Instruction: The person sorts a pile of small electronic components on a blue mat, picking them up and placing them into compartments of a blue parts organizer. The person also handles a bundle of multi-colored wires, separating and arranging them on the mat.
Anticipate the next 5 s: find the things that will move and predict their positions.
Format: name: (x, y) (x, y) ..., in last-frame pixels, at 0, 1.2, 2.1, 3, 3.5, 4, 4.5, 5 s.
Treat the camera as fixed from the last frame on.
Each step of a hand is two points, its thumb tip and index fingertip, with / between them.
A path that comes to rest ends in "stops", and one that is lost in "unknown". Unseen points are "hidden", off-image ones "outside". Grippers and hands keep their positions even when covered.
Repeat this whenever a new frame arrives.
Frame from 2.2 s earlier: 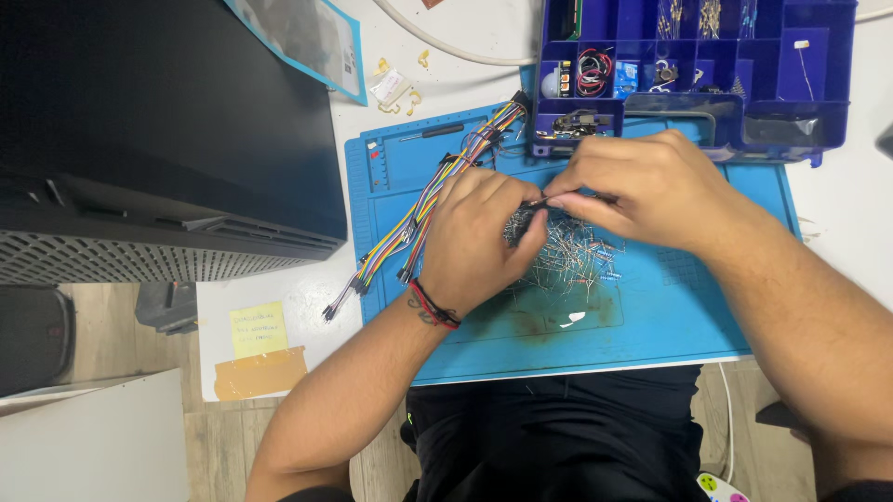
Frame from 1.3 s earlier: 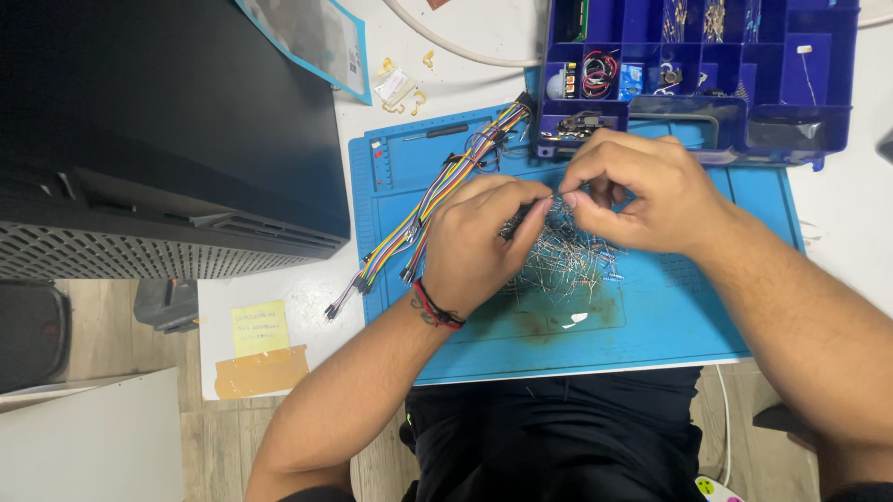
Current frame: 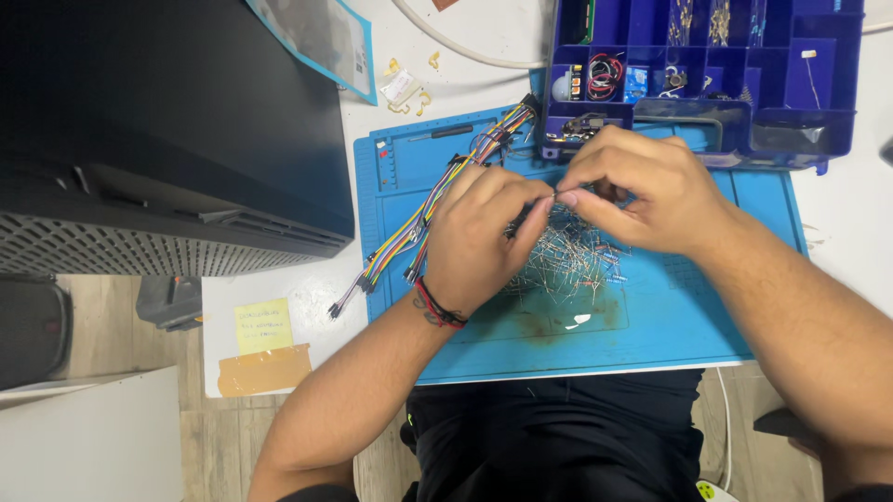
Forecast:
small resistor with wire leads: (555, 195) (553, 195) outside hidden hidden hidden hidden hidden
left hand: (546, 199)/(549, 193) (542, 197)/(541, 197) (557, 207)/(540, 196) (546, 217)/(539, 216) (548, 202)/(550, 199) (539, 207)/(542, 203) (549, 199)/(555, 192) (547, 201)/(559, 201)
right hand: (562, 188)/(562, 189) (563, 188)/(567, 189) (727, 2)/(736, 10) (618, 118)/(627, 138) (567, 207)/(567, 178) (560, 191)/(566, 194) (567, 182)/(564, 185) (566, 186)/(570, 192)

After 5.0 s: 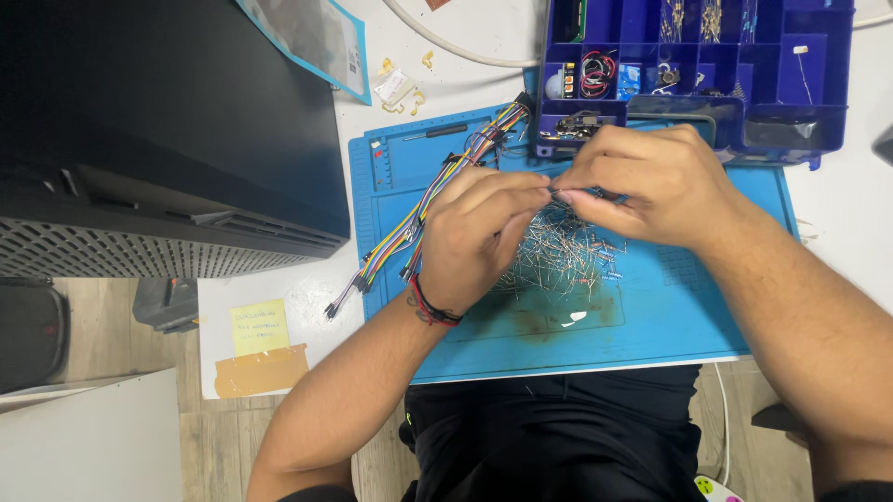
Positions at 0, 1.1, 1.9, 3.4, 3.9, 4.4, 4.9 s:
left hand: (539, 199)/(551, 199) (554, 205)/(554, 196) (529, 191)/(533, 193) (528, 233)/(545, 200) (526, 215)/(514, 220) (538, 200)/(535, 202) (538, 192)/(539, 182)
right hand: (559, 184)/(563, 190) (563, 192)/(568, 186) (560, 192)/(574, 185) (706, 20)/outside (667, 65)/(663, 62) (561, 200)/(560, 187) (559, 180)/(575, 182)

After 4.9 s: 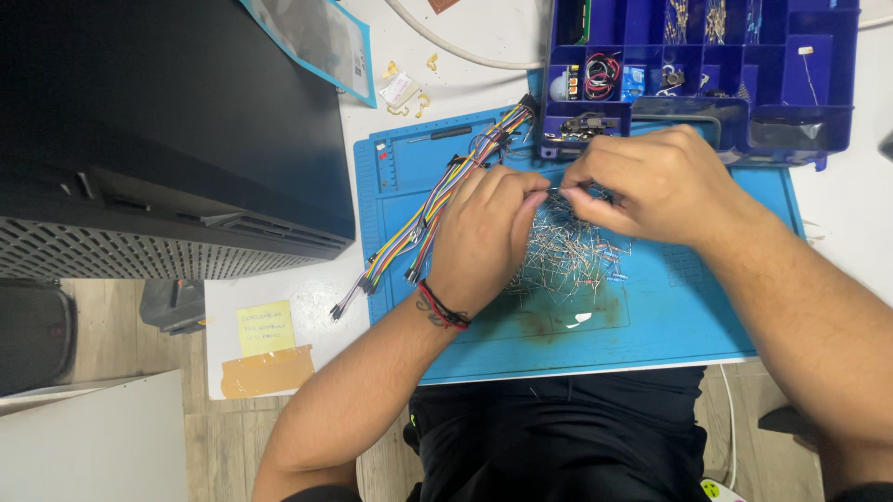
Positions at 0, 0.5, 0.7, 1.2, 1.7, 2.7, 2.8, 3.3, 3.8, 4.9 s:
left hand: (542, 194)/(543, 184) (549, 200)/(551, 186) (547, 200)/(546, 198) (539, 196)/(551, 195) (538, 196)/(549, 194) (555, 202)/(556, 188) (552, 202)/(556, 188) (538, 194)/(543, 183) (553, 205)/(552, 190) (545, 200)/(556, 197)
right hand: (563, 183)/(579, 184) (568, 181)/(585, 185) (563, 198)/(579, 191) (560, 195)/(570, 195) (561, 190)/(566, 198) (564, 185)/(568, 195) (563, 189)/(563, 197) (560, 195)/(565, 203) (565, 194)/(567, 179) (563, 182)/(563, 191)

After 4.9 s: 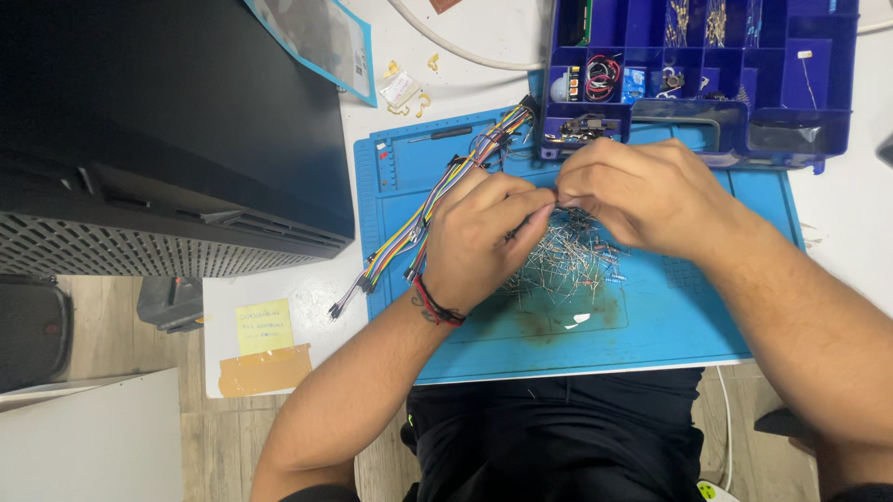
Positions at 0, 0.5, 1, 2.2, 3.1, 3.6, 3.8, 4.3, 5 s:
small resistor with wire leads: (557, 204) (559, 196) (561, 201) (567, 200) (654, 31) hidden hidden hidden hidden
left hand: (545, 201)/(557, 197) (543, 198)/(554, 191) (550, 201)/(556, 196) (558, 206)/(559, 201) (534, 188)/(540, 175) (543, 202)/(553, 184) (536, 226)/(552, 199) (540, 225)/(535, 223) (548, 203)/(549, 194)
right hand: (564, 183)/(563, 192) (566, 182)/(557, 188) (567, 181)/(564, 196) (571, 184)/(565, 189) (678, 64)/(694, 86) (732, 14)/(763, 15) (670, 68)/(680, 75) (618, 119)/(628, 128) (563, 205)/(564, 183)

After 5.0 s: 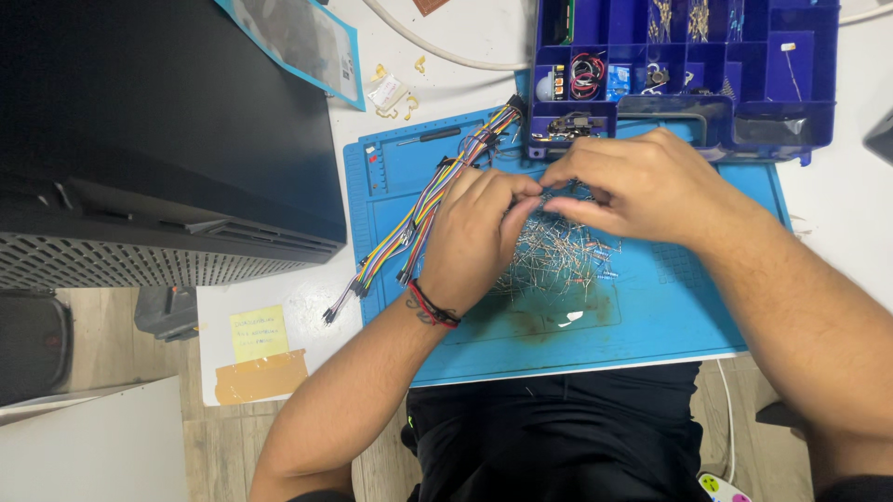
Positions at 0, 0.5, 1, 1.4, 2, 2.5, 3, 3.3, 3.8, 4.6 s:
right hand: (550, 204)/(551, 182) (555, 179)/(555, 188) (552, 183)/(553, 190) (557, 183)/(562, 192) (567, 186)/(560, 187) (551, 187)/(546, 189) (550, 187)/(548, 193) (553, 190)/(554, 191) (557, 181)/(556, 183) (552, 182)/(556, 181)

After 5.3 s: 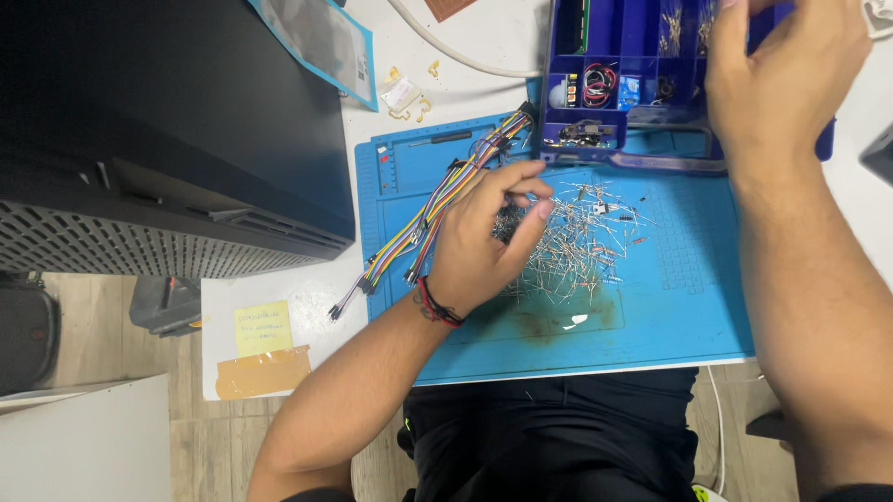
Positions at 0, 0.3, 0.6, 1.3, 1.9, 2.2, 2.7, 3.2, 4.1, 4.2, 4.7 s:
black transistor with metal tab: (604, 208) (604, 208) (604, 208) (604, 208) (600, 209) (696, 88) stops
left hand: (545, 205)/(540, 168) (513, 218)/(548, 180) (508, 224)/(549, 178) (512, 218)/(553, 212) (525, 215)/(555, 232) (525, 218)/(556, 237) (531, 221)/(559, 240) stops
right hand: outside/(764, 17) (709, 43)/(717, 33) (583, 173)/(591, 176) (615, 206)/(612, 199) (617, 196)/(637, 208) (711, 96)/(722, 92) (793, 28)/(771, 25) (773, 55)/(734, 29) (634, 223)/(648, 229) (638, 215)/(655, 224) (639, 225)/(643, 217)

